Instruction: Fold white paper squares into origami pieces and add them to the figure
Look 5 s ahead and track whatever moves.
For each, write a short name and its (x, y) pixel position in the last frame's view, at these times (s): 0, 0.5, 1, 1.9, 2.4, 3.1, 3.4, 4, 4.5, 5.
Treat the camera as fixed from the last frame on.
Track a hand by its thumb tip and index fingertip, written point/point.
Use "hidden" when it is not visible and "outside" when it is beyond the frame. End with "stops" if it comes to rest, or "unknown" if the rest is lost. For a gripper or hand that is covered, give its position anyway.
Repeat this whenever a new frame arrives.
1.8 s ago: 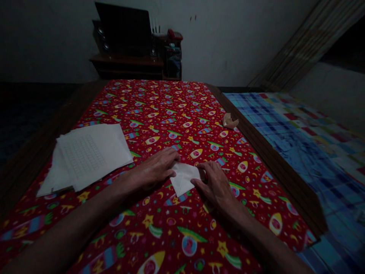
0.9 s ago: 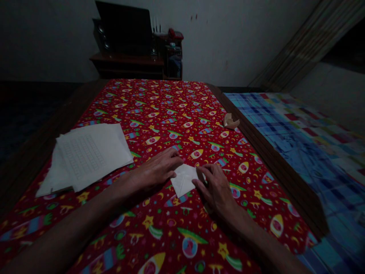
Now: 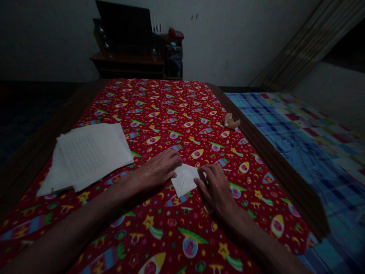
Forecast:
left hand: (176, 173)/(182, 167) (176, 173)/(183, 165) (174, 173)/(181, 164) (172, 175)/(175, 174) (178, 198)/(193, 184) (175, 193)/(187, 182) (175, 174)/(175, 163) (173, 174)/(177, 160) (174, 166)/(171, 166) (170, 180)/(172, 180)
right hand: (198, 179)/(198, 172) (201, 178)/(202, 178) (199, 180)/(199, 178) (198, 187)/(192, 183) (202, 199)/(188, 187) (204, 199)/(192, 188) (199, 193)/(196, 189) (198, 185)/(203, 167) (204, 173)/(204, 174) (200, 182)/(197, 182)

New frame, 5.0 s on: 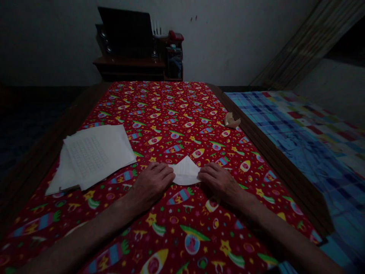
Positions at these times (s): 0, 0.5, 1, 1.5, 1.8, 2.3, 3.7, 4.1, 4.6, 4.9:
folded white origami paper: (186, 172) (187, 169) (187, 169) (188, 169) (188, 168) (189, 170) (184, 167) (170, 164) stops
left hand: (172, 179)/(174, 179) (171, 169)/(168, 174) (175, 166)/(168, 169) (184, 191)/(195, 177) (188, 196)/(196, 178) (177, 192)/(183, 175) (176, 171)/(183, 161) (176, 173)/(174, 173) (178, 171)/(177, 172) (178, 170)/(176, 176)
right hand: (201, 181)/(198, 181) (204, 173)/(206, 181) (203, 175)/(207, 182) (203, 175)/(206, 180) (204, 182)/(197, 172) (208, 196)/(200, 180) (193, 179)/(183, 173) (188, 172)/(178, 166) (183, 175)/(175, 173) (183, 176)/(176, 173)

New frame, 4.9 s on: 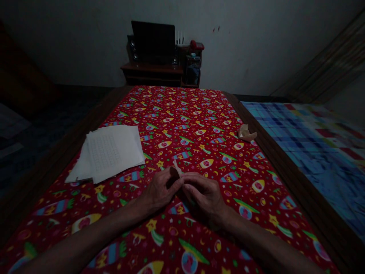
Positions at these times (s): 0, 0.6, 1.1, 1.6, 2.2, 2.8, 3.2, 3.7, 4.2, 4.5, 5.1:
folded white origami paper: (177, 171) (183, 171) (187, 172) (186, 177) (186, 181) stops
left hand: (183, 178)/(180, 184) (185, 180)/(183, 187) (184, 173)/(182, 177) (174, 173)/(178, 170) (175, 177)/(185, 174) (177, 179)/(180, 182) (178, 182)/(181, 183) (181, 195)/(188, 192) (178, 193)/(191, 191) (174, 194)/(188, 197) (177, 192)/(189, 193)
right hand: (188, 186)/(181, 181) (191, 183)/(189, 183) (192, 176)/(192, 175) (196, 173)/(194, 172) (196, 178)/(192, 176) (198, 181)/(197, 183) (198, 183)/(195, 183) (199, 183)/(197, 182) (198, 187)/(194, 185) (199, 186)/(195, 184) (197, 188)/(194, 186)

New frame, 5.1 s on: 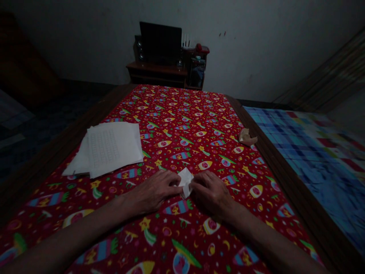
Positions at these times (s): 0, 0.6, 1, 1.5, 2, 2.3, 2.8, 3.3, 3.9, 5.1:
left hand: (173, 192)/(185, 193) (176, 194)/(178, 192) (179, 200)/(187, 186) (180, 188)/(185, 182) (180, 192)/(186, 185) (179, 187)/(183, 184) (180, 185)/(187, 172) (177, 184)/(181, 173) (177, 181)/(175, 178) (176, 184)/(190, 176)
right hand: (194, 190)/(191, 187) (192, 195)/(186, 192) (194, 191)/(186, 185) (194, 183)/(196, 182) (192, 193)/(189, 189) (194, 189)/(189, 183) (196, 184)/(189, 176) (195, 184)/(189, 179) (194, 176)/(195, 182) (192, 174)/(196, 178)

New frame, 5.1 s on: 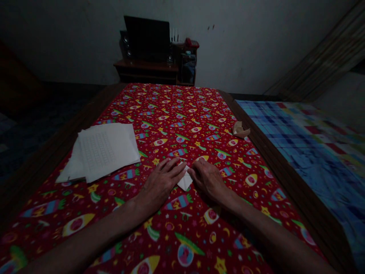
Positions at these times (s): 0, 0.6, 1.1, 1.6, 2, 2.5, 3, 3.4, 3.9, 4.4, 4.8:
folded white origami paper: (184, 177) (183, 177) (183, 176) (182, 177) (183, 179) (190, 173) (182, 177) stops
left hand: (175, 180)/(188, 172) (165, 187)/(186, 172) (154, 186)/(175, 174) (173, 167)/(171, 169) (178, 171)/(171, 177) (184, 169)/(183, 164) (178, 171)/(180, 165) (180, 183)/(174, 181) (180, 191)/(173, 179) (180, 192)/(179, 182) (181, 187)/(181, 180)
right hand: (190, 170)/(194, 173) (194, 189)/(186, 176) (199, 193)/(191, 180) (189, 177)/(193, 181) (198, 174)/(195, 174) (196, 171)/(192, 173) (195, 176)/(193, 176) (194, 181)/(192, 182) (190, 188)/(184, 185) (189, 190)/(184, 180) (188, 190)/(183, 181)

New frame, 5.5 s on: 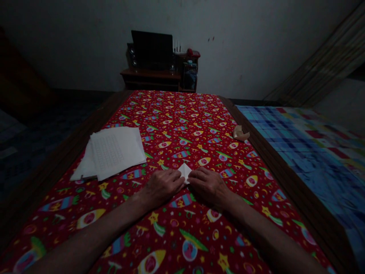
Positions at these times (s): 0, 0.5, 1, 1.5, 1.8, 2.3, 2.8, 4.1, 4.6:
left hand: (184, 184)/(180, 183) (181, 182)/(179, 181) (181, 183)/(177, 183) (183, 190)/(183, 190) (182, 190)/(184, 190) (183, 188)/(180, 188) (179, 180)/(178, 181) (176, 175)/(183, 169) (184, 189)/(191, 173)
right hand: (191, 185)/(188, 184) (192, 181)/(189, 181) (193, 182)/(193, 181) (196, 184)/(192, 184) (196, 184)/(192, 184) (195, 186)/(191, 184) (192, 178)/(190, 180) (192, 172)/(193, 176) (192, 172)/(193, 175)

